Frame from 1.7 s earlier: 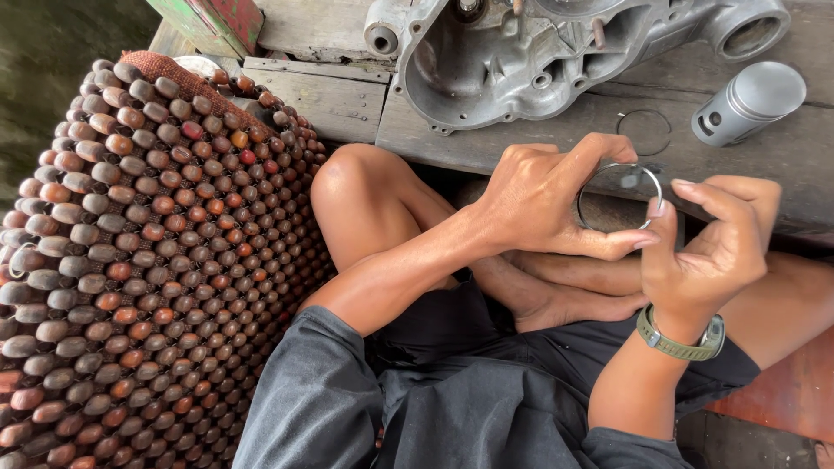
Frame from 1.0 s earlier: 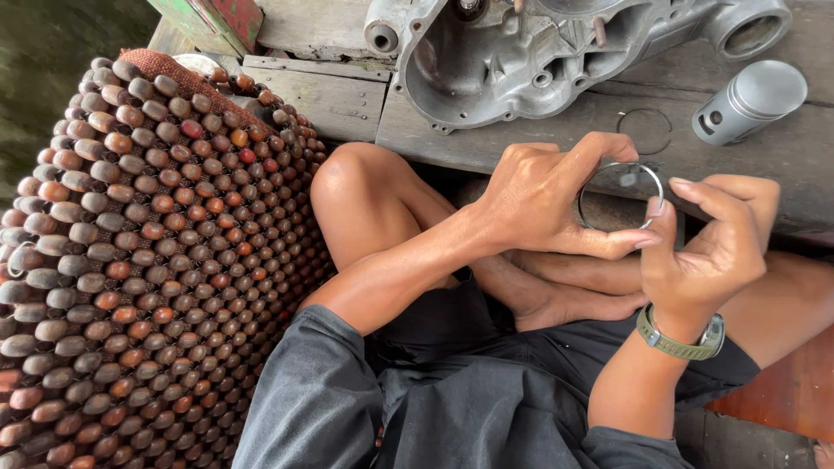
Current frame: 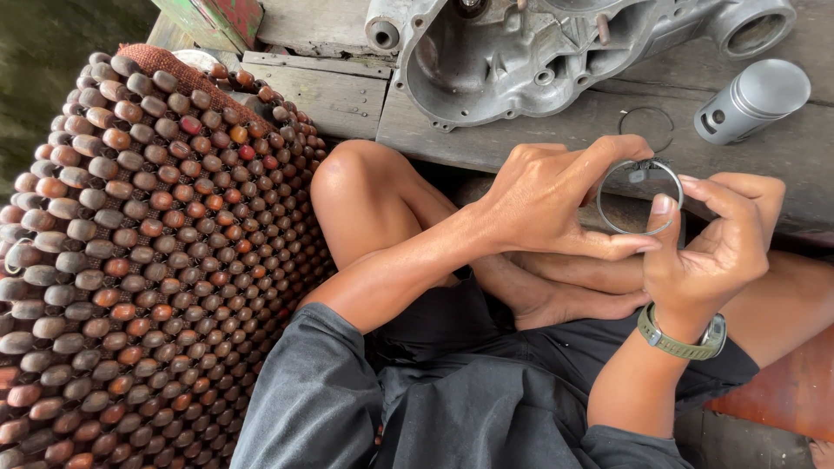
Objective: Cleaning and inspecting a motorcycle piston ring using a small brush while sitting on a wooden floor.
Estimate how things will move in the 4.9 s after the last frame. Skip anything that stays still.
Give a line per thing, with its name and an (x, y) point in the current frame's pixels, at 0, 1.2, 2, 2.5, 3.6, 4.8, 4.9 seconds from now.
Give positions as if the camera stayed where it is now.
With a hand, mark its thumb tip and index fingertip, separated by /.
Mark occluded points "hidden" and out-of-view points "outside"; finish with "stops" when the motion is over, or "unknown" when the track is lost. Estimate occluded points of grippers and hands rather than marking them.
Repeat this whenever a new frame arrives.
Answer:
left hand: (647, 245)/(635, 150) (645, 246)/(623, 160) (643, 239)/(644, 150) (645, 244)/(635, 158) (646, 249)/(623, 165) (650, 247)/(614, 164) (646, 248)/(611, 165)
right hand: (660, 194)/(687, 185) (674, 197)/(698, 186) (682, 195)/(705, 186) (666, 196)/(690, 186) (665, 196)/(689, 185) (676, 199)/(697, 187) (667, 197)/(687, 185)

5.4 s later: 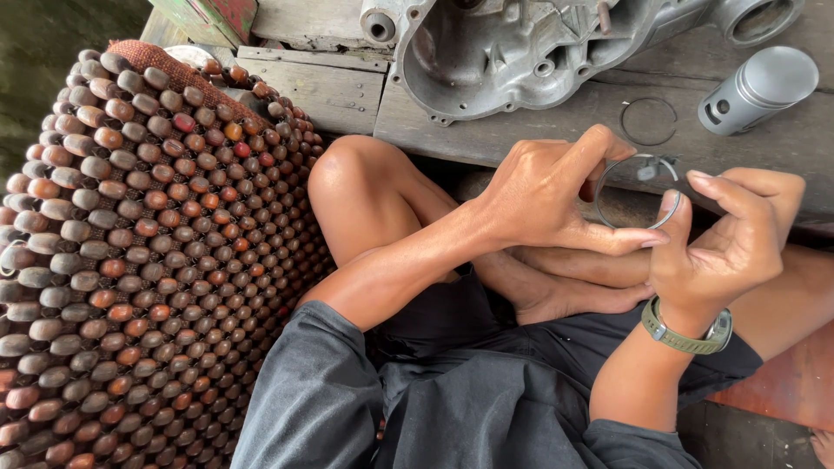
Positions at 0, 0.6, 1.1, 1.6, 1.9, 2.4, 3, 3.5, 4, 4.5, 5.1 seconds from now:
left hand: (651, 242)/(620, 156) (644, 237)/(643, 135) (649, 238)/(631, 148) (646, 234)/(614, 160) (647, 232)/(609, 164) (648, 232)/(606, 164) (649, 230)/(604, 169) (650, 238)/(606, 162) (650, 231)/(603, 168) stops
right hand: (673, 188)/(697, 179) (665, 186)/(689, 174) (681, 190)/(702, 179) (658, 189)/(684, 176) (656, 189)/(681, 175) (662, 189)/(684, 176) (650, 193)/(675, 179) (672, 190)/(693, 180) (653, 197)/(676, 178) (667, 190)/(688, 179) (651, 194)/(674, 179)

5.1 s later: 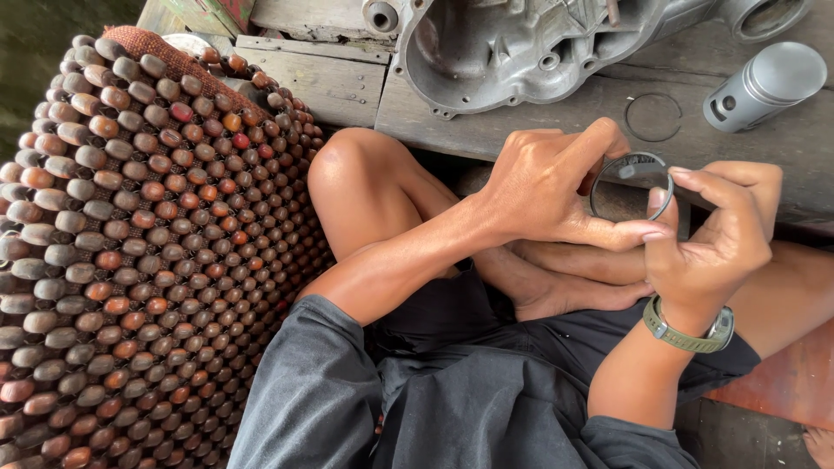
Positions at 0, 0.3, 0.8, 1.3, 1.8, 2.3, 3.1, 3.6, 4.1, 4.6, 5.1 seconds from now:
right hand: (656, 191)/(680, 176) (667, 190)/(691, 176) (653, 193)/(679, 176) (670, 188)/(691, 174) (658, 194)/(678, 176) (673, 190)/(695, 176) (675, 189)/(695, 178) (664, 192)/(686, 178) (673, 189)/(692, 175) (677, 191)/(698, 178) (665, 202)/(681, 180)

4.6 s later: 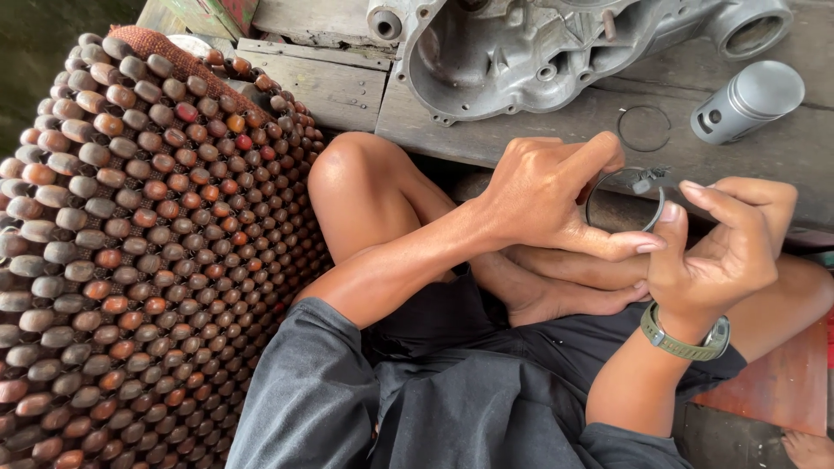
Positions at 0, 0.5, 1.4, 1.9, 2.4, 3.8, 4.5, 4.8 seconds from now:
left hand: (651, 240)/(599, 177) (652, 239)/(598, 177) (652, 237)/(598, 175) (652, 238)/(597, 177) (653, 240)/(602, 179) (653, 250)/(634, 163) stops
right hand: (670, 201)/(689, 189) (658, 211)/(673, 190) (663, 203)/(681, 189) (656, 208)/(674, 188) (667, 208)/(687, 195) (648, 208)/(668, 193) stops

